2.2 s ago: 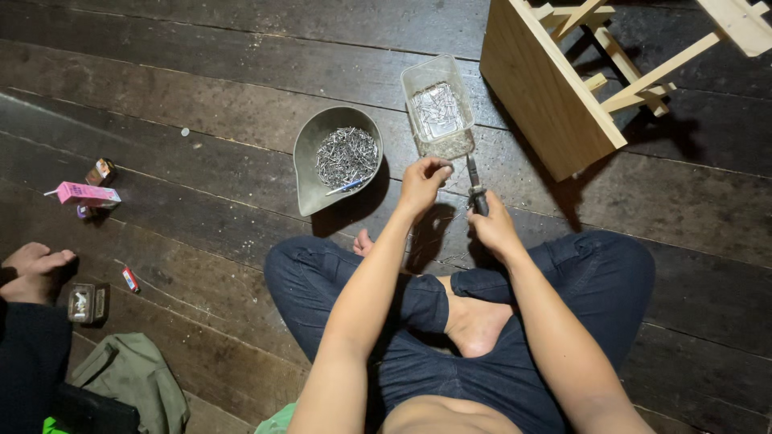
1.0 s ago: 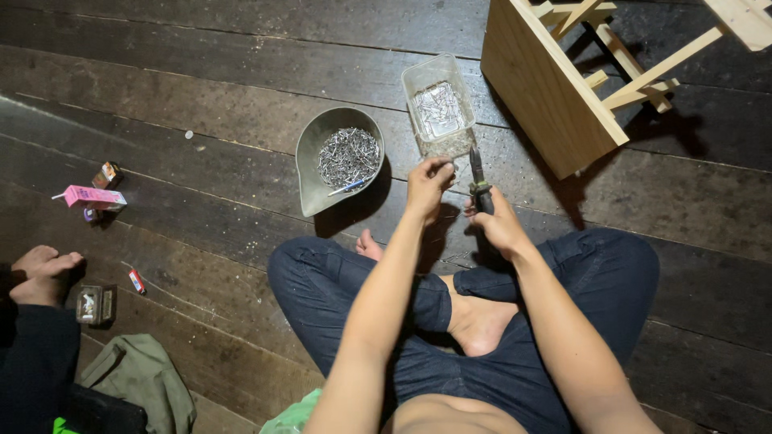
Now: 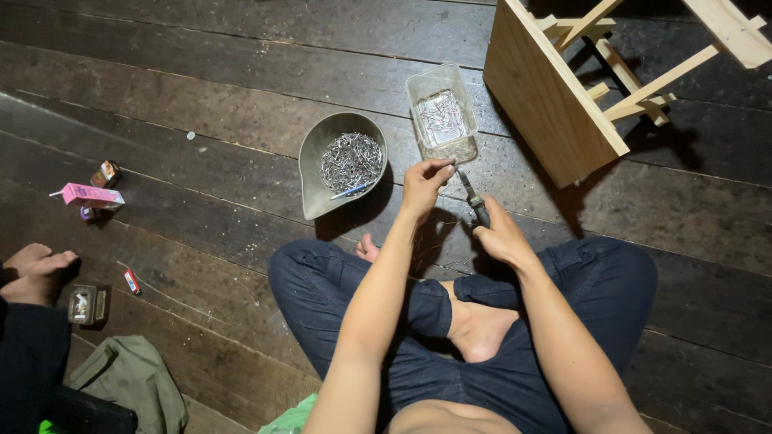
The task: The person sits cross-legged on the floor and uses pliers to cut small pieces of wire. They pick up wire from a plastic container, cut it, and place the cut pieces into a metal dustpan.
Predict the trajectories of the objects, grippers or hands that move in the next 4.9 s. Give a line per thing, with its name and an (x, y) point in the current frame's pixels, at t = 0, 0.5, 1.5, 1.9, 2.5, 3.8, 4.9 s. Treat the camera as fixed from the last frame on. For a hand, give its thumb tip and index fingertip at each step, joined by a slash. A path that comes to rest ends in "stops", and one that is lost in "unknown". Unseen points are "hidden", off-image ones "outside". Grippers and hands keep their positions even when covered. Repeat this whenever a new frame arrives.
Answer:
black and green cutting pliers: (475, 201) (475, 201) (482, 195) (479, 199) (480, 209) (483, 201) (518, 191)
left hand: (455, 166)/(452, 159) (454, 174)/(451, 166) (458, 185)/(457, 173) (459, 180)/(458, 176) (452, 170)/(452, 166) (464, 174)/(462, 177) (474, 228)/(471, 209)
right hand: (475, 231)/(472, 200) (476, 230)/(474, 195) (481, 223)/(478, 196) (482, 227)/(476, 203) (478, 247)/(471, 222) (480, 231)/(481, 194) (493, 202)/(499, 199)

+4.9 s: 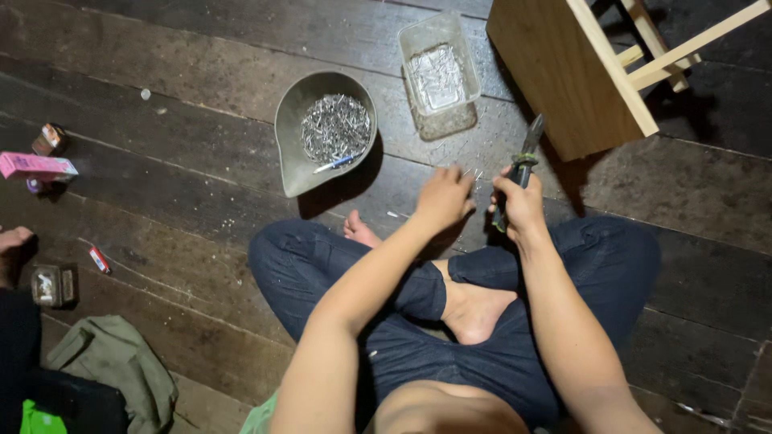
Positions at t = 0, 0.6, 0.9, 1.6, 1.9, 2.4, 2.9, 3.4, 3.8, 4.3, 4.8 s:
black and green cutting pliers: (522, 165) (495, 168) (479, 181) (481, 180) (477, 184) (476, 187) (485, 176) (484, 172) (484, 172) (492, 172) (520, 158)
short silver wire piece: hidden (449, 146) (453, 139) (451, 136) (449, 146) (448, 160) (463, 145) (468, 143) (471, 139) (452, 110) hidden
left hand: (471, 203)/(469, 182) (453, 154)/(455, 137) (456, 145)/(456, 128) (450, 140)/(453, 120) (448, 148)/(446, 109) (439, 164)/(467, 108) (466, 148)/(467, 143) (468, 143)/(471, 143) (469, 143)/(473, 140) (462, 109)/(460, 107) (437, 208)/(430, 185)
right hand: (494, 177)/(501, 173) (475, 190)/(481, 182) (469, 216)/(473, 202) (472, 213)/(474, 198) (473, 214)/(472, 186) (482, 218)/(481, 181) (483, 205)/(482, 187) (476, 201)/(476, 191) (475, 200)/(476, 187) (466, 187)/(472, 186) (504, 202)/(521, 155)

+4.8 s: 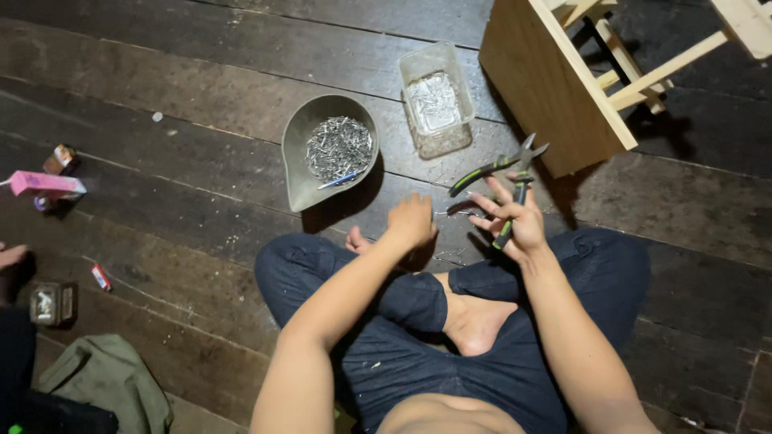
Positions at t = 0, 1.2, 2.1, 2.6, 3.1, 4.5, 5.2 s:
black and green cutting pliers: (509, 175) (474, 200) (466, 200) (478, 200) (474, 193) (505, 183) (513, 184)
left hand: (433, 225)/(425, 203) (435, 167)/(436, 161) (453, 170)/(452, 166) (469, 167)/(470, 162) (461, 162)/(460, 158) (431, 225)/(430, 228) (438, 221)/(437, 222)
right hand: (495, 215)/(509, 172) (468, 246)/(457, 211) (462, 232)/(468, 205) (456, 221)/(459, 222) (457, 214)/(465, 203) (488, 221)/(486, 176) (494, 217)/(496, 176)

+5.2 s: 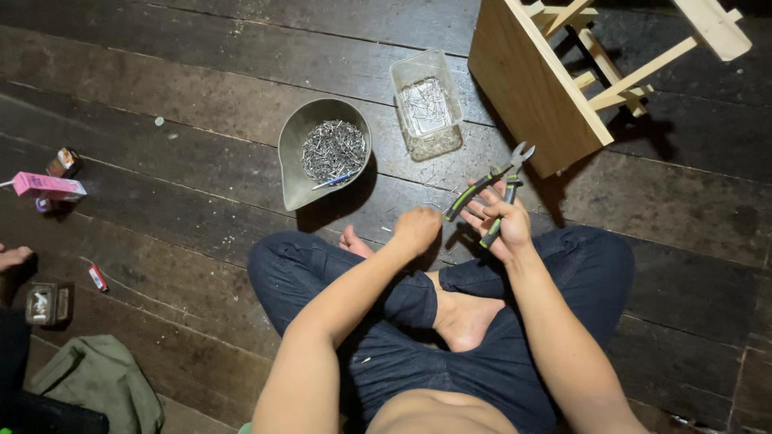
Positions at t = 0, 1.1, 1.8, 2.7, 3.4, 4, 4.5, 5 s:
black and green cutting pliers: (502, 182) (493, 184) (471, 192) (468, 195) (464, 196) (479, 190) (495, 189) (461, 199)
left hand: (432, 221)/(431, 223) (432, 212)/(437, 204) (426, 153)/(428, 148) (456, 158)/(454, 155) (459, 161)/(459, 157) (428, 146)/(422, 122) (442, 225)/(442, 227) (444, 155)/(439, 153)
right hand: (484, 214)/(486, 175) (482, 215)/(484, 184) (461, 227)/(462, 208) (459, 226)/(456, 209) (448, 213)/(450, 214) (455, 210)/(456, 200) (473, 207)/(472, 186) (445, 228)/(445, 210)

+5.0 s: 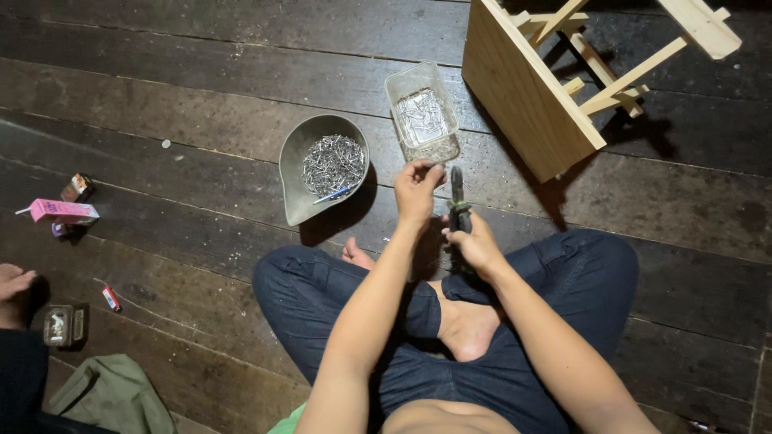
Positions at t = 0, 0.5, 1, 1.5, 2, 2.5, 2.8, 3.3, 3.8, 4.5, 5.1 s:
black and green cutting pliers: (458, 207) (459, 203) (454, 211) (480, 201) (468, 204) (459, 203) (458, 204) (454, 205) (478, 199) (481, 200) (456, 207)
left hand: (439, 165)/(434, 163) (448, 171)/(443, 168) (435, 134)/(430, 134) (420, 207)/(409, 198) (425, 192)/(421, 190) (444, 177)/(448, 173) (441, 177)/(445, 175) (444, 176)/(447, 174) (427, 143)/(417, 114) (429, 213)/(423, 206) (435, 183)/(435, 167)
right hand: (444, 237)/(443, 220) (451, 226)/(453, 221) (430, 224)/(436, 221) (454, 217)/(461, 208) (450, 228)/(454, 211) (453, 234)/(449, 207) (453, 228)/(452, 215) (443, 226)/(443, 219) (457, 213)/(461, 209) (461, 219)/(465, 206) (456, 237)/(452, 196)

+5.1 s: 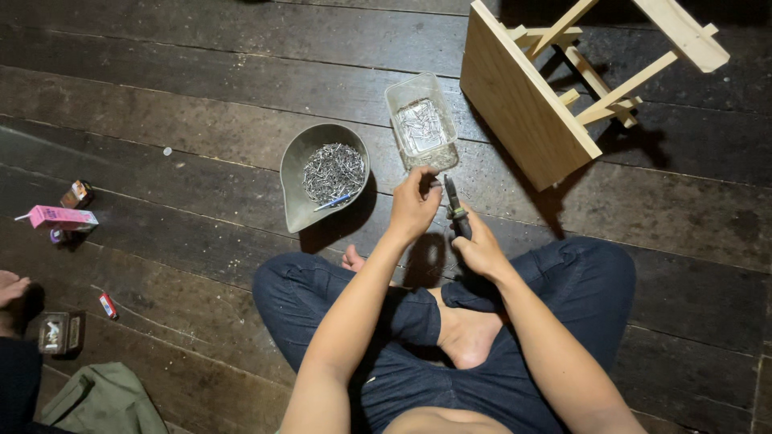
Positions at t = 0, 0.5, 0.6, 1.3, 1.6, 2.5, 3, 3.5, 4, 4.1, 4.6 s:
black and green cutting pliers: (457, 212) (456, 213) (460, 212) (485, 207) (496, 204) (501, 204) (461, 213) (466, 211) (469, 213) (474, 212) (490, 209)
left hand: (436, 189)/(437, 173) (439, 191)/(442, 172) (442, 186)/(446, 170) (431, 139)/(423, 117) (444, 213)/(436, 195) (451, 200)/(449, 203) (441, 181)/(440, 164) (453, 188)/(449, 172) (426, 134)/(423, 121) (429, 132)/(417, 99) (430, 202)/(427, 203)
right hand: (457, 242)/(453, 201) (447, 230)/(454, 231) (444, 233)/(451, 232) (459, 220)/(465, 216) (469, 215)/(475, 211) (473, 216)/(480, 211) (457, 242)/(456, 214) (454, 232)/(460, 224) (452, 223)/(454, 218) (456, 222)/(458, 218) (470, 218)/(474, 212)

